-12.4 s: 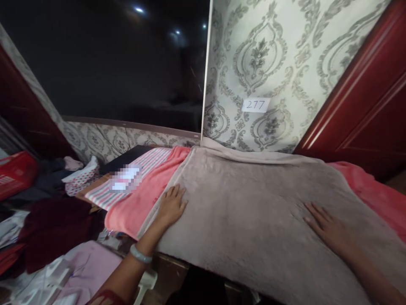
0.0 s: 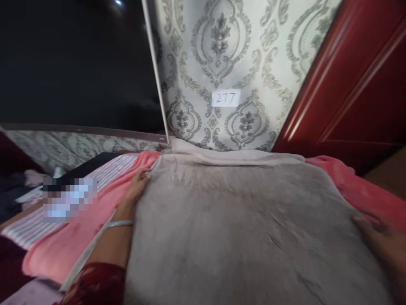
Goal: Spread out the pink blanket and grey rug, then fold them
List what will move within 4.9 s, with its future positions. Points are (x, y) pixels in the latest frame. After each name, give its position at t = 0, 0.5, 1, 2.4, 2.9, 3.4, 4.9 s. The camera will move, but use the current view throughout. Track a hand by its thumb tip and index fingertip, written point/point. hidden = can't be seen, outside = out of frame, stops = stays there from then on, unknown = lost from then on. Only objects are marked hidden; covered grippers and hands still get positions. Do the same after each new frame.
grey fleece rug: (238, 229) (239, 221) (237, 230) (215, 217) (207, 210) (221, 230) (220, 232)
left hand: (151, 177)/(151, 172) (150, 178)/(150, 175) (155, 180)/(155, 175) (144, 172)/(145, 174) unknown

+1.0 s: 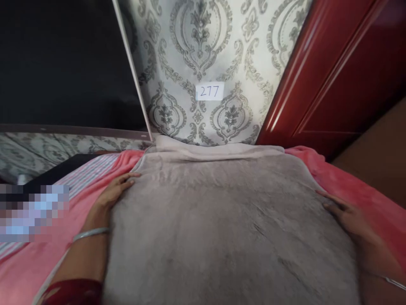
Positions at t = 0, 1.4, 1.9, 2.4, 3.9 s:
grey fleece rug: (225, 225) (204, 214) (197, 207) (210, 226) (209, 228)
left hand: (138, 181)/(139, 176) (125, 173)/(127, 176) unknown
right hand: (323, 200)/(316, 193) (329, 197)/(327, 198) (328, 196)/(326, 197) (329, 197)/(322, 194) (258, 201)/(253, 198)

